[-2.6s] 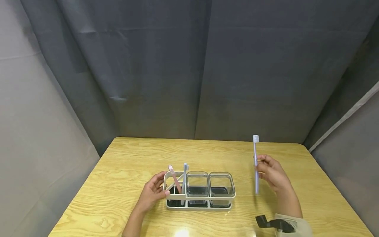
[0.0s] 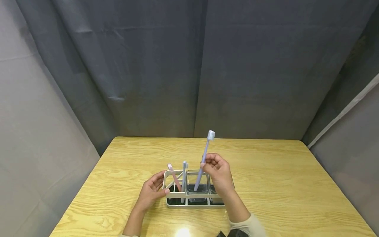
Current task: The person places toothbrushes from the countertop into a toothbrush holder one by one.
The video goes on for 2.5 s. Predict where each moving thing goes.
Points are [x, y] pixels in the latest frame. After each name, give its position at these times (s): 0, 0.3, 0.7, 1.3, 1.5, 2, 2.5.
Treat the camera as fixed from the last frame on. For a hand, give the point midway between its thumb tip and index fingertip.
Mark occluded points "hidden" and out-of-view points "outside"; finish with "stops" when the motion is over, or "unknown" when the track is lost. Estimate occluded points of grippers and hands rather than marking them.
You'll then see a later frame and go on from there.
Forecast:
lavender toothbrush: [204, 161] [197, 161] [189, 163] [185, 171] [184, 174] [184, 182] [184, 186]
right hand: [207, 161] [200, 162] [193, 163] [190, 170] [189, 172] [190, 181] [188, 186]

